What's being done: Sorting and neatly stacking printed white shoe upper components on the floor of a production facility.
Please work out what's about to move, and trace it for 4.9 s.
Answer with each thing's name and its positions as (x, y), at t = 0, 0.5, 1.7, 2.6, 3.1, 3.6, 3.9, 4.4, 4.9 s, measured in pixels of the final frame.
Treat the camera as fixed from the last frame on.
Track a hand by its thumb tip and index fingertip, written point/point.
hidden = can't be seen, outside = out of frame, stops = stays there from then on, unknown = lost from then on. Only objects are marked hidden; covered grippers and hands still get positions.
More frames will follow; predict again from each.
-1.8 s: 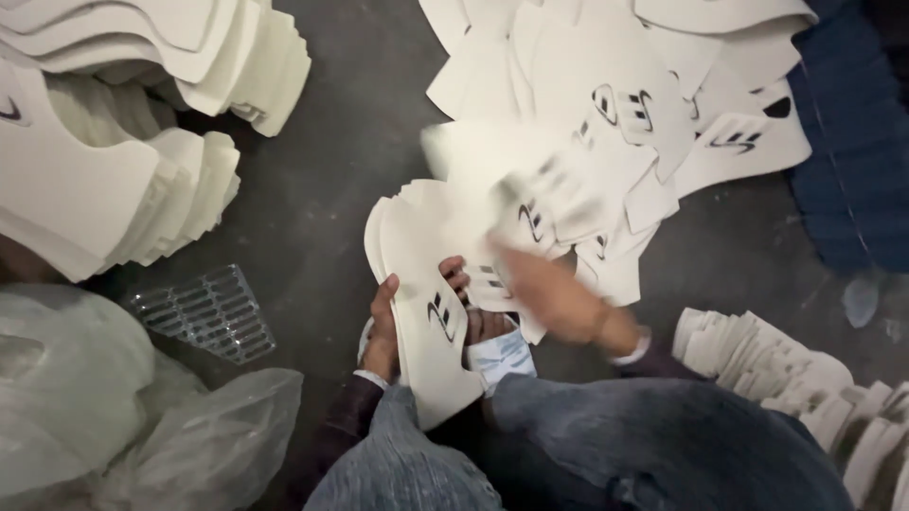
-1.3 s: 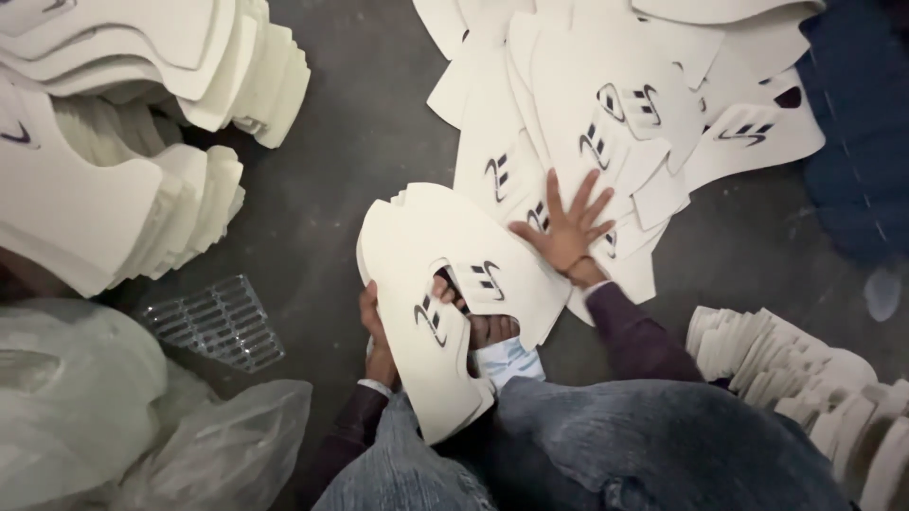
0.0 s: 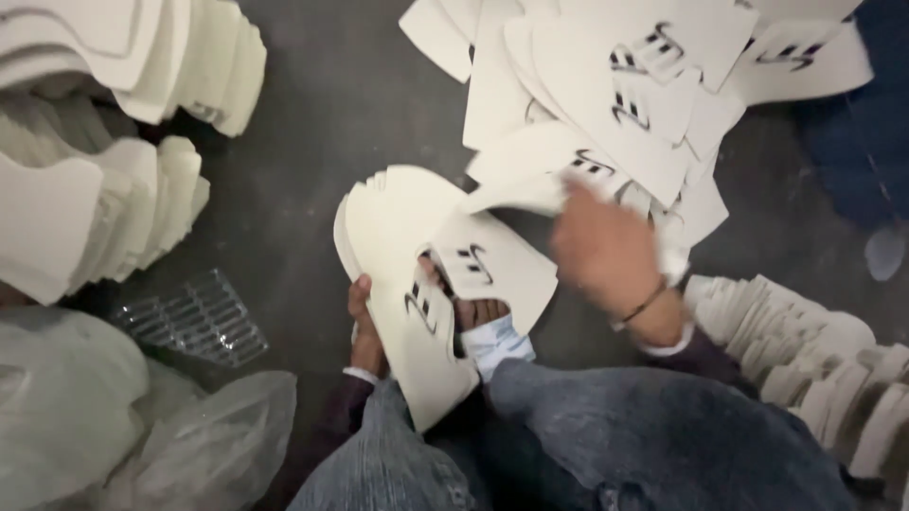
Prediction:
stack of white shoe uppers: (419, 270) (423, 285) (416, 291) (423, 279) (420, 275) (428, 276) (416, 254) (429, 265) (433, 279)
printed white shoe upper: (547, 182) (419, 245) (404, 277) hidden hidden hidden hidden hidden hidden
printed white shoe upper: hidden (604, 187) (463, 221) (433, 250) (427, 246) (436, 247) hidden hidden hidden
printed white shoe upper: hidden hidden (557, 127) (579, 97) (544, 136) (567, 131) (473, 208) (435, 245) (436, 254)
printed white shoe upper: hidden hidden hidden hidden (544, 39) (544, 39) (544, 39) (544, 39) (538, 58)
left hand: (358, 281)/(421, 268) (355, 289)/(421, 261) (349, 279)/(391, 259) (350, 279)/(380, 263) (358, 277)/(410, 258) (375, 286)/(407, 271) (383, 288)/(412, 276) (375, 280)/(403, 277) (364, 280)/(416, 268)
right hand: (554, 233)/(556, 213) (487, 239)/(487, 207) (484, 231)/(496, 188) (540, 197)/(559, 166) (521, 238)/(513, 219) (541, 223)/(548, 192) (461, 279)/(450, 250) (431, 357)/(401, 298) (522, 168)/(510, 141)

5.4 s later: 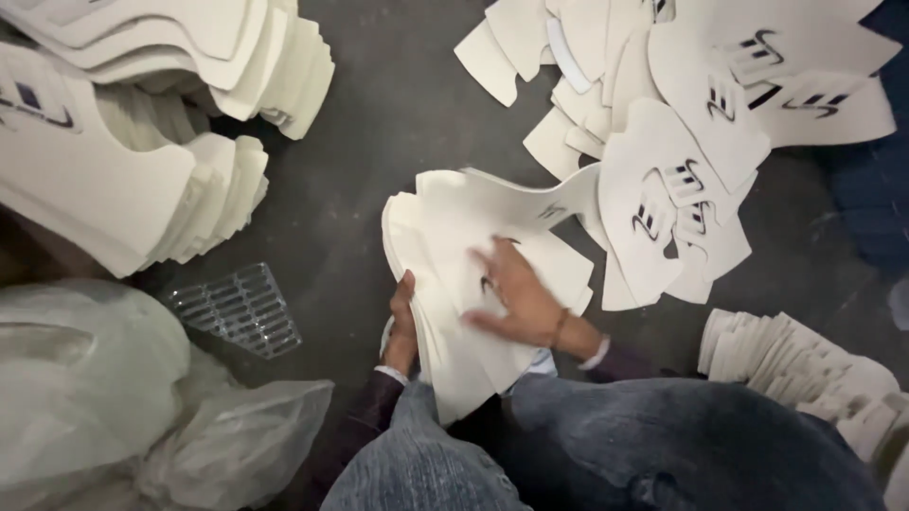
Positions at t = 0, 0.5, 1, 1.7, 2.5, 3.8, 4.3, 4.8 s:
stack of white shoe uppers: (454, 284) (452, 276) (456, 269) (463, 256) (460, 268) (462, 274) (455, 268) (463, 272)
printed white shoe upper: (483, 248) (466, 257) (478, 244) hidden hidden hidden hidden hidden
printed white shoe upper: (658, 177) (658, 177) (618, 206) (488, 222) (468, 238) hidden hidden hidden
printed white shoe upper: hidden hidden (680, 118) (668, 101) (582, 118) (465, 246) (458, 240) hidden
printed white shoe upper: hidden hidden hidden hidden (668, 194) (635, 217) (562, 249) (470, 244)
printed white shoe upper: (717, 71) (717, 71) (717, 71) (717, 71) (717, 71) (717, 71) (717, 71) (692, 58)
left hand: (404, 271)/(432, 263) (379, 267)/(415, 250) (393, 279)/(432, 278) (400, 268)/(441, 257) (394, 275)/(427, 265) (393, 279)/(421, 265) (383, 281)/(416, 274) (381, 292)/(421, 283)
right hand: (470, 315)/(479, 249) (503, 269)/(516, 209) (558, 246)/(556, 230) (643, 173)/(699, 113) (589, 209)/(592, 159) (609, 296)/(603, 229) (571, 259)/(560, 225) (623, 157)/(670, 119)

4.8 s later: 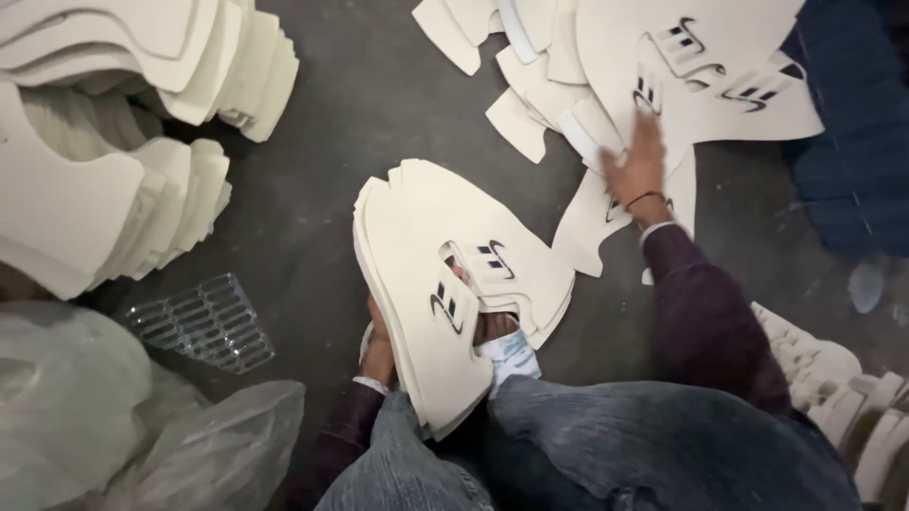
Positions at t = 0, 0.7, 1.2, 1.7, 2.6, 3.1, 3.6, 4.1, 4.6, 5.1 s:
printed white shoe upper: (653, 50) (576, 86) (428, 239) (421, 243) (436, 243) (433, 236) (433, 235) hidden hidden hidden
printed white shoe upper: (753, 97) (753, 97) (753, 97) (710, 92) (675, 204) (641, 191) (705, 188) (441, 240) (450, 235) (436, 235)
left hand: (363, 303)/(403, 291) (372, 296)/(400, 289) (368, 305)/(402, 294) (357, 307)/(388, 298) (372, 307)/(406, 302) (368, 299)/(403, 295) (377, 293)/(412, 287) (374, 291)/(406, 286) stops
right hand: (595, 151)/(638, 111) (562, 191)/(565, 183) (526, 199)/(552, 162) (645, 157)/(651, 154) (639, 299)/(644, 280) (731, 216)/(737, 190) (715, 207)/(740, 192) (439, 265)/(437, 185) (451, 287)/(486, 211) (440, 310)/(442, 305)

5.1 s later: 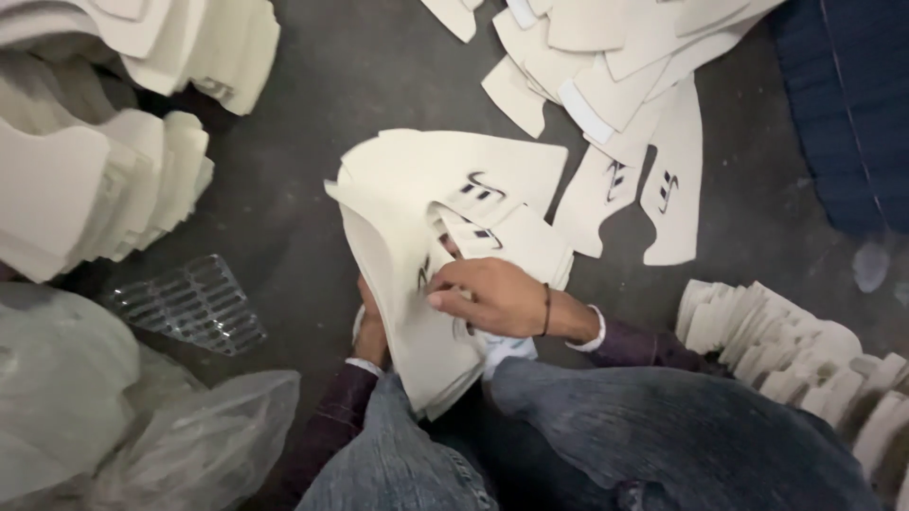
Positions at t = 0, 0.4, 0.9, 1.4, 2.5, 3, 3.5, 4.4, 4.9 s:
stack of white shoe uppers: (440, 270) (452, 265) (446, 257) (446, 255) (449, 263) (477, 266) (569, 163) outside outside
printed white shoe upper: (443, 213) (450, 193) (447, 222) (447, 225) hidden hidden hidden hidden hidden
printed white shoe upper: (646, 168) (646, 168) (646, 168) (646, 168) (491, 242) (484, 258) hidden hidden hidden
left hand: (368, 265)/(398, 252) (364, 271)/(398, 261) (374, 259)/(405, 251) (374, 260)/(401, 248) (378, 266)/(402, 258) (417, 295)/(397, 264) (430, 275)/(389, 181) outside outside
right hand: (448, 292)/(449, 287) (511, 216)/(520, 137) (500, 278)/(495, 230) (456, 320)/(452, 256) (469, 302)/(452, 250) (536, 245)/(522, 178) (580, 279)/(573, 223) outside (518, 133)/(503, 68)

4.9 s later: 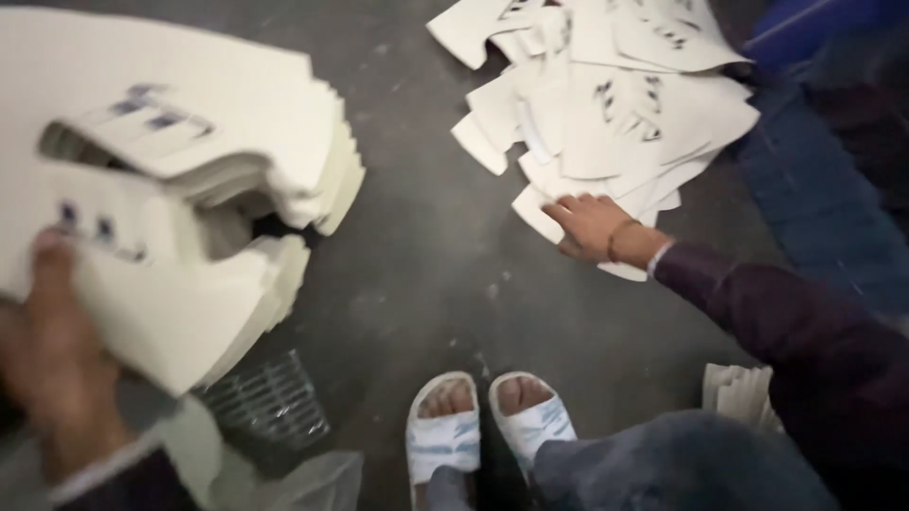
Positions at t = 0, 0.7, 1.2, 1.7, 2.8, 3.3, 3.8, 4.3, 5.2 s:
stack of white shoe uppers: (121, 156) (244, 217) stops
loose pile of white shoe uppers: (611, 99) (643, 85) (646, 96) (576, 205) (662, 187) stops
printed white shoe upper: hidden hidden hidden (458, 153) (437, 196) (493, 301) (475, 393) (519, 336) (453, 378)
printed white shoe upper: hidden hidden hidden hidden (501, 169) (501, 169) (501, 169) (501, 169) (483, 321)
printed white shoe upper: hidden hidden hidden hidden (615, 148) (650, 204) (652, 215) stops
left hand: (62, 240)/(72, 235) (516, 267)/(502, 225) (513, 295)/(505, 258) (488, 319)/(456, 280) (448, 275)/(406, 240) (517, 383)/(500, 373) (546, 506)/(547, 445) (475, 379)/(434, 370) (397, 371)/(423, 361)
right hand: (558, 246)/(542, 199) (534, 132)/(586, 42) (570, 132)/(570, 78) (658, 292)/(608, 291) (659, 155)/(665, 122) (609, 294)/(631, 206) (525, 413)/(505, 359) (591, 328)/(584, 334) (516, 388)/(497, 359)

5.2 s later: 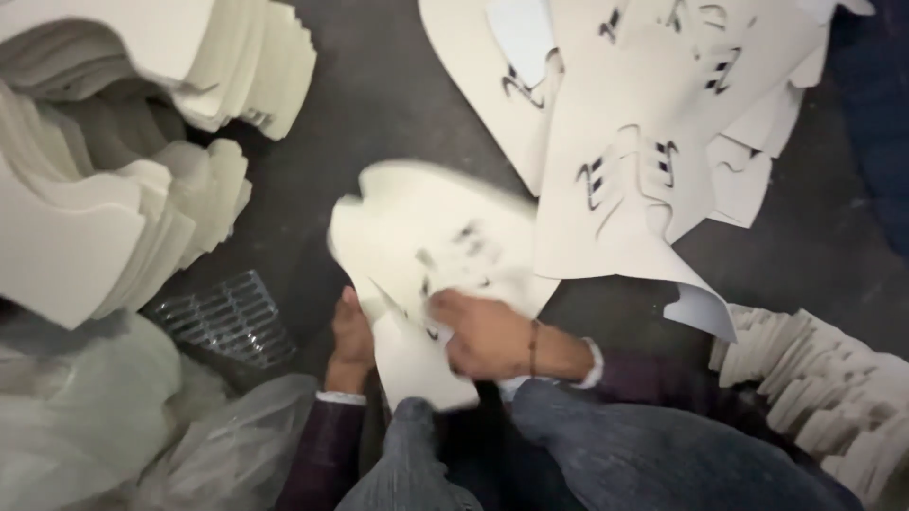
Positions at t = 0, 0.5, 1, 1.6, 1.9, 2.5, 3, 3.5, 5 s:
printed white shoe upper: (412, 305) (453, 281) (463, 285) (456, 283) (463, 286) (443, 280) (457, 275) stops
printed white shoe upper: (625, 149) (647, 156) (612, 223) (478, 264) (473, 268) (456, 264) hidden hidden hidden
printed white shoe upper: hidden hidden (647, 294) (647, 294) (604, 241) (679, 265) (475, 264) (475, 264) (465, 262)
printed white shoe upper: (696, 35) (696, 35) (696, 35) (696, 35) (696, 35) (696, 35) (696, 35) (674, 99) (639, 142)
left hand: (354, 294)/(387, 285) (455, 321)/(463, 280) (444, 317)/(486, 287) (437, 298)/(468, 299) (397, 283)/(444, 275) (366, 285)/(431, 270) (417, 294)/(452, 285) (412, 285)/(464, 277) (415, 290)/(470, 266)
right hand: (465, 324)/(448, 293) (561, 236)/(580, 201) (544, 337)/(570, 262) (489, 353)/(472, 321) (583, 299)/(594, 266) (675, 293)/(683, 273) (491, 288)/(486, 251) (630, 222)/(626, 180) (631, 235)/(618, 186)

